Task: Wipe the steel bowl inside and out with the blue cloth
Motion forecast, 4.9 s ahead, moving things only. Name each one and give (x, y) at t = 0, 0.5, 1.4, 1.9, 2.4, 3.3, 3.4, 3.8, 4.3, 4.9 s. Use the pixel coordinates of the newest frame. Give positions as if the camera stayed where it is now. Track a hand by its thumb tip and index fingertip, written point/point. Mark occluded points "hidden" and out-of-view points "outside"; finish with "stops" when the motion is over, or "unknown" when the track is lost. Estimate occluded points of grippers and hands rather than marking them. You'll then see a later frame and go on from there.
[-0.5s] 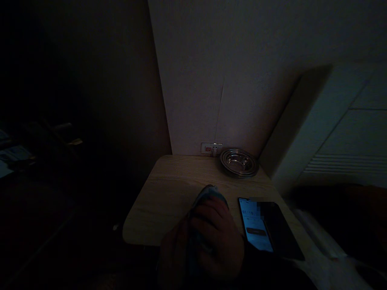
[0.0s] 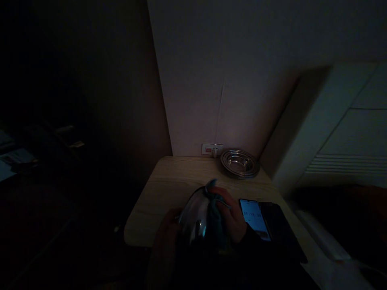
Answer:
steel bowl: (198, 219) (202, 219) (204, 223) (202, 220) (200, 219) (204, 219) (206, 221) (209, 223) stops
blue cloth: (216, 213) (215, 213) (209, 213) (214, 213) (207, 206) (215, 211) (222, 214) (218, 217) (218, 225) (220, 219)
left hand: (178, 220)/(188, 212) (186, 216)/(190, 218) (188, 215)/(195, 220) (188, 220)/(189, 216) (187, 220)/(190, 209) (188, 226)/(191, 219) (190, 228)/(192, 220) (195, 227)/(197, 223) stops
right hand: (218, 202)/(209, 192) (215, 220)/(204, 208) (213, 227)/(202, 214) (220, 216)/(211, 203) (209, 246)/(196, 230) (217, 216)/(206, 207) (223, 207)/(213, 200) (222, 221)/(213, 212) (223, 221)/(215, 213) (223, 215)/(214, 209)

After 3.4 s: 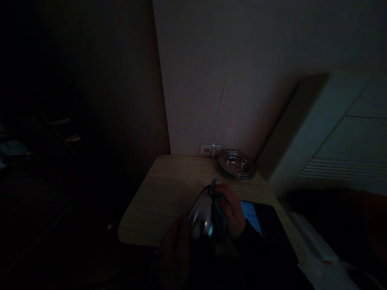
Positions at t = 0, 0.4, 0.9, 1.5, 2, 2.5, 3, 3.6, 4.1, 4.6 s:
steel bowl: (203, 219) (205, 222) (207, 222) (207, 220) (205, 219) (201, 215) (198, 217) (191, 214) (195, 209) (196, 206)
blue cloth: (218, 213) (214, 216) (214, 223) (216, 218) (214, 219) (210, 212) (203, 206) (221, 210) (215, 212) (211, 201)
left hand: (186, 226)/(188, 218) (191, 225)/(193, 221) (191, 224)/(194, 221) (191, 224)/(195, 220) (190, 223)/(194, 220) (186, 231)/(187, 219) (185, 218)/(188, 215) (177, 213)/(177, 203) (180, 206)/(184, 205) (184, 205)/(189, 208)
right hand: (220, 206)/(210, 198) (219, 220)/(210, 211) (219, 220)/(212, 211) (219, 214)/(211, 207) (218, 215)/(208, 208) (209, 217)/(195, 206) (196, 232)/(185, 216) (233, 191)/(223, 187) (222, 213)/(212, 203) (215, 211)/(205, 199)

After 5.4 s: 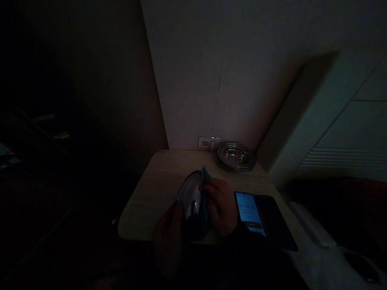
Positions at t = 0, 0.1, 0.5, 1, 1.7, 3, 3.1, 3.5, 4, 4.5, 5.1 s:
steel bowl: (193, 205) (193, 205) (193, 206) (194, 203) (198, 204) (197, 207) (197, 207) (199, 207) (205, 213) (212, 221) (214, 217)
blue cloth: (206, 196) (203, 201) (208, 198) (207, 198) (210, 207) (224, 195) (223, 196) (220, 203) (226, 209) (226, 210) (225, 208)
left hand: (180, 201)/(187, 205) (179, 202)/(187, 206) (179, 201)/(185, 204) (182, 206)/(186, 205) (187, 206)/(190, 205) (180, 217)/(181, 218) (178, 218)/(180, 217) (182, 227)/(179, 220) (198, 234)/(194, 221) (210, 240)/(212, 223) (216, 236)/(218, 223)
right hand: (211, 203)/(200, 193) (207, 208)/(196, 200) (216, 192)/(207, 186) (208, 207)/(199, 199) (211, 212)/(202, 201) (236, 184)/(231, 179) (235, 188)/(229, 181) (228, 205)/(220, 196) (228, 226)/(220, 216) (223, 228)/(211, 214) (228, 218)/(214, 206)

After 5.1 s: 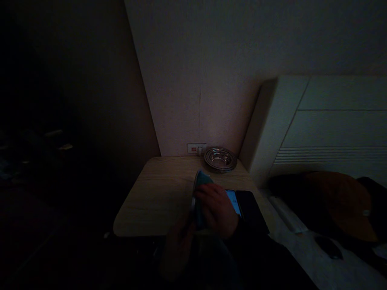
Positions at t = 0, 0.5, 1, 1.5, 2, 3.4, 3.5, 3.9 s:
steel bowl: (196, 205) (192, 203) (188, 199) (187, 196) (185, 196) (183, 199) (182, 199) (179, 197)
blue cloth: (201, 193) (204, 200) (198, 193) (194, 187) (192, 185) (195, 189) stops
left hand: (196, 218)/(200, 210) (183, 220)/(187, 213) (178, 209)/(180, 210) (181, 204)/(187, 209) (179, 203)/(185, 208) (169, 215)/(168, 211) (171, 212)/(170, 208) (172, 202)/(175, 203)
right hand: (204, 201)/(193, 193) (209, 190)/(201, 185) (204, 192)/(195, 185) (193, 197)/(185, 192) (192, 196)/(184, 193) (199, 179)/(191, 176) (199, 183)/(191, 179) (198, 190)/(188, 186)

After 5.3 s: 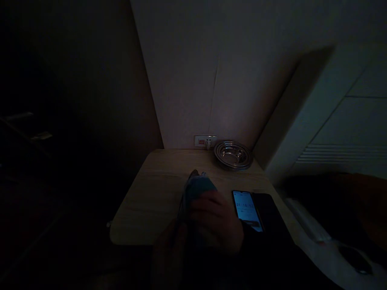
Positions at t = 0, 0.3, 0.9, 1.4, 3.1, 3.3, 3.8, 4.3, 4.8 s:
blue cloth: (199, 196) (200, 187) (210, 200) (212, 205) (219, 200) (221, 200) (208, 201) (203, 193) (199, 191)
left hand: (186, 216)/(190, 219) (184, 217)/(187, 217) (180, 242)/(177, 231) (178, 226)/(178, 218) (170, 227)/(167, 216) (177, 236)/(172, 230) (174, 219)/(176, 216) (178, 216)/(183, 218) (190, 215)/(192, 214)
right hand: (197, 205)/(187, 205) (199, 202)/(186, 202) (216, 184)/(207, 180) (217, 193)/(207, 188) (221, 181)/(211, 178) (228, 180)/(221, 179) (213, 193)/(202, 186) (205, 199)/(190, 194) (196, 215)/(183, 214)

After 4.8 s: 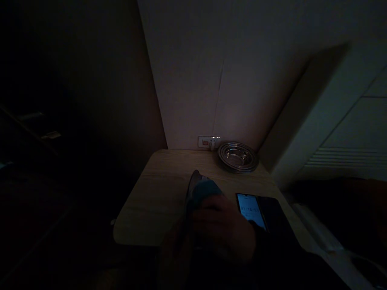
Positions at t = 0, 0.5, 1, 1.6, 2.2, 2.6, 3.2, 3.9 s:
steel bowl: (193, 205) (194, 205) (190, 210) (190, 214) (197, 213) (187, 214) (183, 212) (185, 209)
blue cloth: (203, 196) (203, 194) (215, 204) (199, 195) (203, 193) (195, 187) (202, 207) (200, 200)
left hand: (193, 220)/(195, 218) (198, 228)/(199, 224) (176, 231)/(177, 217) (184, 244)/(186, 230) (190, 223)/(188, 217) (185, 225)/(183, 229) (177, 224)/(175, 214) (182, 225)/(180, 217)
right hand: (199, 221)/(186, 220) (201, 219)/(187, 220) (216, 188)/(207, 183) (204, 215)/(191, 207) (207, 209)/(192, 210) (199, 204)/(185, 203) (207, 203)/(198, 198) (202, 223)/(189, 217)

